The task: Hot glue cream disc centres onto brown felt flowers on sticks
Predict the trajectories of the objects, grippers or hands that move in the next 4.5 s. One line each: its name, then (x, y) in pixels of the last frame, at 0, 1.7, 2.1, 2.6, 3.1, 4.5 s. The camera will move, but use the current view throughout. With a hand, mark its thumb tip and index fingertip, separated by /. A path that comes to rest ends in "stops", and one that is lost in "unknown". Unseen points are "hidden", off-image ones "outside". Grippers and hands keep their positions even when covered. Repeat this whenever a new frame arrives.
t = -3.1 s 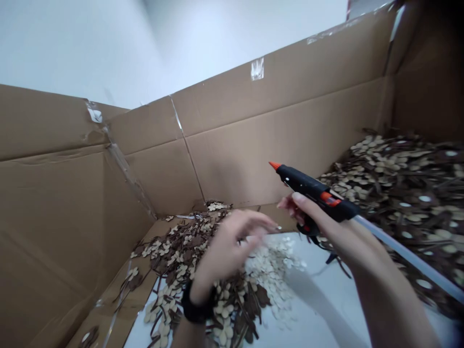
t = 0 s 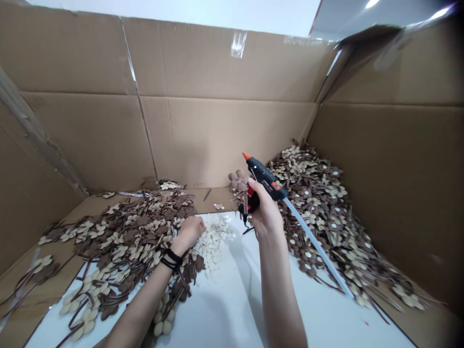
black and orange hot glue gun: (263, 178) (234, 188) (235, 187) (232, 201) (277, 178) (239, 215)
brown felt flower: (238, 182) (213, 199) (214, 198) (216, 218) hidden hidden
cream disc: hidden (208, 197) (211, 197) (216, 220) hidden hidden
left hand: (204, 228)/(203, 229) (204, 202)/(206, 203) (201, 207)/(211, 201) (166, 186)/(174, 181) (169, 217)/(171, 210) (192, 202)/(192, 217)
right hand: (250, 179)/(247, 180) (221, 193)/(221, 193) (222, 191)/(221, 193) (222, 210)/(224, 213) (268, 173)/(264, 173) (246, 206)/(235, 209)

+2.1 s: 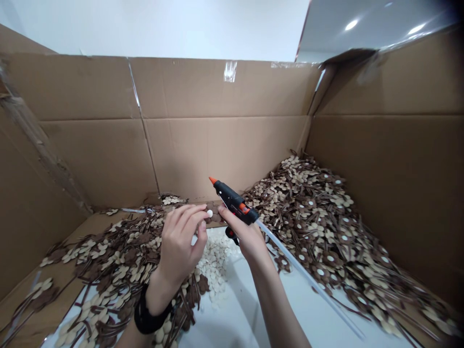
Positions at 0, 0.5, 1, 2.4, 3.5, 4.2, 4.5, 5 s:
black and orange hot glue gun: (233, 202) (231, 217) (276, 191) (239, 231) (237, 210) (257, 202) (256, 200) (241, 209)
brown felt flower: (213, 214) (216, 235) hidden hidden hidden hidden hidden hidden
cream disc: (210, 214) (216, 237) hidden hidden hidden hidden hidden hidden
brown felt flower: hidden hidden hidden (194, 229) (217, 219) (234, 202) (232, 203) (217, 214)
left hand: (200, 225)/(210, 217) (166, 203)/(174, 198) (171, 233)/(173, 226) (190, 220)/(192, 235) (194, 208)/(205, 217) (204, 247)/(204, 246) (200, 209)/(199, 210) (200, 214)/(196, 211)
right hand: (220, 207)/(221, 208) (222, 226)/(224, 229) (266, 187)/(263, 186) (245, 221)/(235, 225) (226, 219)/(228, 226) (244, 201)/(245, 200) (241, 204)/(238, 206) (227, 212)/(225, 218)

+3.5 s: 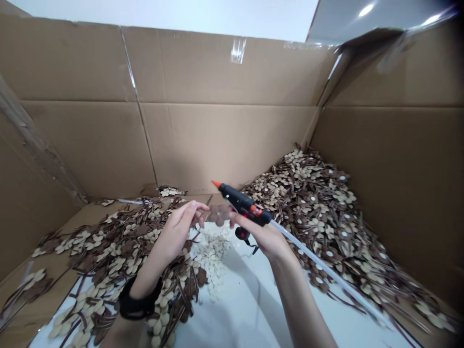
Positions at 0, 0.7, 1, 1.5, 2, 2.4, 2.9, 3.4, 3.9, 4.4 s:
black and orange hot glue gun: (242, 204) (265, 196) (264, 194) (247, 204) (242, 208) (238, 209) (236, 212) (303, 177) (257, 204) (250, 224)
brown felt flower: (220, 214) (239, 195) (237, 196) (220, 208) (217, 214) (214, 214) (212, 213) (273, 177) hidden hidden
cream disc: hidden hidden (200, 202) (202, 209) (212, 217) (211, 215) (209, 215) (272, 176) hidden hidden
brown felt flower: hidden hidden hidden hidden hidden hidden hidden hidden (179, 217) (202, 217)
left hand: (195, 201)/(206, 211) (203, 239)/(203, 239) (200, 202)/(199, 202) (203, 208)/(198, 205) (208, 214)/(204, 219) (210, 212)/(198, 210) (208, 211)/(191, 197) (187, 231)/(184, 230) (180, 218)/(181, 222) (204, 217)/(206, 217)
right hand: (229, 214)/(231, 221) (251, 195)/(250, 194) (248, 198)/(242, 200) (232, 207)/(228, 213) (227, 213)/(228, 217) (223, 217)/(224, 218) (220, 216)/(221, 215) (287, 181)/(284, 183) (257, 201)/(249, 215) (261, 214)/(245, 228)

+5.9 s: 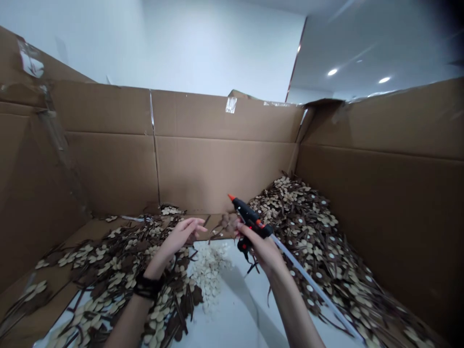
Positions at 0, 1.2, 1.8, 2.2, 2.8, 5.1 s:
black and orange hot glue gun: (249, 217) (257, 214) (237, 224) (236, 224) (236, 234) (240, 236)
brown felt flower: (230, 223) (235, 218) (219, 231) (217, 232) (217, 248) hidden
cream disc: hidden (201, 235) (214, 233) (213, 232) (217, 249) hidden
left hand: (197, 222)/(203, 225) (203, 236)/(201, 234) (214, 231)/(210, 232) (213, 229)/(207, 233) (181, 212)/(184, 209) (204, 223)/(202, 212)
right hand: (237, 224)/(235, 224) (245, 218)/(242, 218) (226, 229)/(226, 233) (225, 230)/(225, 233) (225, 251)/(224, 246) (248, 226)/(243, 247)

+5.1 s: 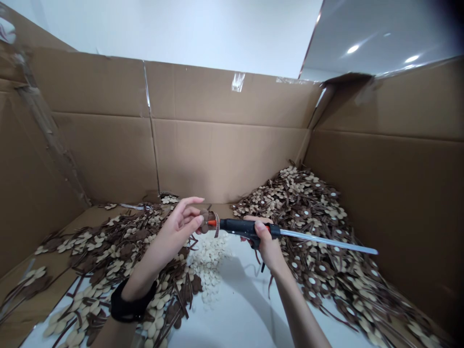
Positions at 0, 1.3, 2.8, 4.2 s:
black and orange hot glue gun: (244, 228) (241, 214) (242, 213) hidden
brown felt flower: (207, 221) (222, 225) (222, 215) hidden
left hand: (204, 215)/(202, 202) (214, 219)/(212, 212) (216, 215)/(213, 219) (202, 232)/(204, 234)
right hand: (254, 219)/(247, 240) (230, 221)/(229, 223) (231, 217)/(228, 217) unknown

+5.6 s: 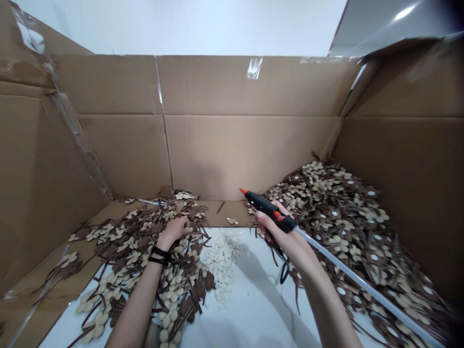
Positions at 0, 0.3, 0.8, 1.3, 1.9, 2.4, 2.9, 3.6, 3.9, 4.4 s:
black and orange hot glue gun: (268, 210) (264, 222) (268, 233) (266, 231) (258, 218) (287, 204) (296, 204) (258, 216) (254, 216) (257, 214)
brown felt flower: hidden (198, 213) (221, 225) (221, 223) (237, 226) (260, 206) (266, 205) (238, 222) (236, 223) (234, 218)
left hand: (193, 228)/(189, 227) (201, 216)/(202, 209) (212, 234)/(206, 226) (212, 232)/(207, 224) (231, 233)/(224, 223) (221, 222)/(222, 218) (217, 237)/(216, 237) (236, 222)/(225, 223) (236, 222)/(221, 216) (214, 209)/(215, 200)
right hand: (256, 212)/(264, 217) (269, 214)/(257, 232) (280, 224)/(259, 239) (275, 220)/(264, 242) (246, 224)/(244, 232) (269, 210)/(267, 210) (278, 207)/(274, 208) (246, 224)/(245, 228) (243, 225)/(244, 230) (244, 226)/(243, 224)

